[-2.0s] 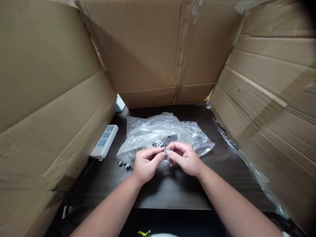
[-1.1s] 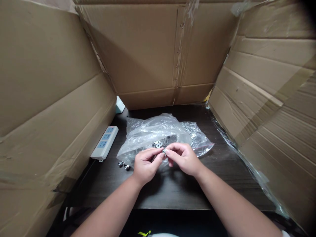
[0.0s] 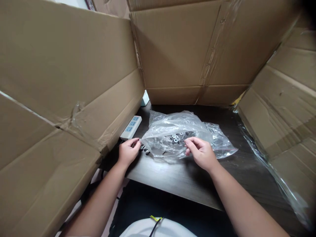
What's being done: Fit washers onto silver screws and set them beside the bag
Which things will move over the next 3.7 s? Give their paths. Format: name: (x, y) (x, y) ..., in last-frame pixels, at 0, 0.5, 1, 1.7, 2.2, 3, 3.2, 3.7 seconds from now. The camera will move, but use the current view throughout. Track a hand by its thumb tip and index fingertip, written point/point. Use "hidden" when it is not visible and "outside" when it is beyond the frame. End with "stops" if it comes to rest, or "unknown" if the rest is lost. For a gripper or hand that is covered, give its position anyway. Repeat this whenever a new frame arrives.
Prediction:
silver screw: hidden hidden (177, 151) (178, 147) (175, 147) (169, 141) stops
left hand: (140, 141)/(140, 139) (131, 139)/(132, 138) (176, 138)/(182, 131) (178, 149)/(178, 150) (172, 152)/(175, 148) (170, 147)/(172, 143) (170, 146)/(172, 144) (168, 142)/(169, 145)
right hand: (186, 141)/(186, 147) (186, 141)/(185, 147) (181, 151)/(177, 150) (180, 146)/(179, 149) (177, 139)/(175, 141) (175, 137)/(170, 135) (175, 140)/(172, 135) (181, 145)/(174, 138)

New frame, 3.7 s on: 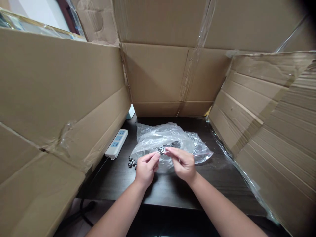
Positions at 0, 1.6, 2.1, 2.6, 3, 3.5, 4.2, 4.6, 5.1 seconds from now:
silver screw: (161, 153) (162, 158) (164, 157) (165, 157) (169, 155) (176, 150) stops
metal washer: hidden hidden hidden hidden (174, 153) (180, 149) stops
left hand: (160, 154)/(161, 157) (163, 159)/(161, 165) (164, 159)/(160, 166) (164, 159)/(161, 166) (168, 158)/(168, 159) (176, 152)/(176, 154) (173, 153)/(175, 154) stops
right hand: (171, 156)/(165, 150) (167, 144)/(165, 145) unknown

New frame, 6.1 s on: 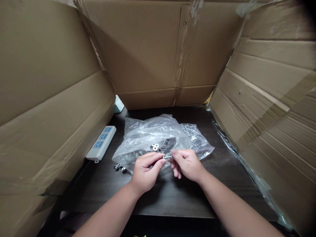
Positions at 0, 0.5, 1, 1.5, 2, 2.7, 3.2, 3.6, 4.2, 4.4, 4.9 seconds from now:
left hand: (165, 160)/(167, 161) (163, 159)/(167, 159) (163, 158)/(166, 156) (164, 160)/(167, 154) (162, 157)/(165, 154) (164, 158)/(168, 155) (164, 161)/(169, 157) (164, 158)/(166, 155) stops
right hand: (172, 151)/(172, 165) (170, 158)/(168, 154) (171, 157)/(167, 150) (170, 158)/(167, 155) (170, 160)/(168, 149) (171, 161)/(167, 151) (170, 158)/(165, 157) (179, 145)/(169, 151) (174, 150)/(171, 157) (171, 154)/(171, 158) (177, 146)/(177, 157)

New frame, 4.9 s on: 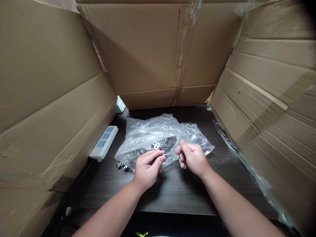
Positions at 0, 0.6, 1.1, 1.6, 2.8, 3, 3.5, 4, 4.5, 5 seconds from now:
right hand: (177, 145)/(177, 155) (176, 147)/(174, 155) (170, 153)/(171, 163) (169, 158)/(166, 157) (172, 151)/(174, 164) (170, 157)/(169, 156) (173, 159)/(171, 149) (175, 146)/(175, 159) (169, 157)/(169, 163) (169, 156)/(169, 164)

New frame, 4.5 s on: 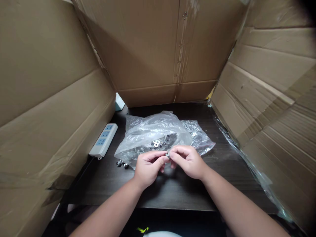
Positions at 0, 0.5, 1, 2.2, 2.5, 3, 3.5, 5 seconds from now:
silver screw: (168, 155) (167, 154) (167, 154) (168, 155) (169, 157) (168, 157) (139, 159) (122, 154)
metal washer: (168, 155) (167, 154) (167, 154) (168, 155) (169, 157) (168, 157) (138, 159) (121, 154)
left hand: (168, 158)/(169, 155) (168, 158)/(169, 155) (167, 158)/(169, 154) (167, 160)/(171, 155) (168, 164)/(175, 156) (168, 163)/(174, 157) (135, 165)/(136, 160) (115, 170)/(118, 164)
right hand: (169, 154)/(169, 161) (169, 154)/(169, 161) (168, 154)/(169, 161) (169, 152)/(169, 162) (168, 150)/(172, 164) (168, 151)/(174, 165) (179, 141)/(177, 154) (175, 143)/(175, 156)

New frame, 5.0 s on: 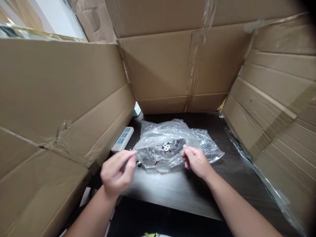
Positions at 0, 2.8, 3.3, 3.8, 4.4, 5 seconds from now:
silver screw: (137, 151) (129, 153) stops
metal washer: (136, 151) (129, 152) stops
handful of silver screws: hidden hidden hidden (197, 156) (163, 161) (167, 168)
left hand: (135, 160)/(138, 155) (163, 174)/(155, 183) (164, 172)/(156, 182) (172, 147)/(184, 155) (167, 151)/(170, 152) (169, 149)/(173, 159)

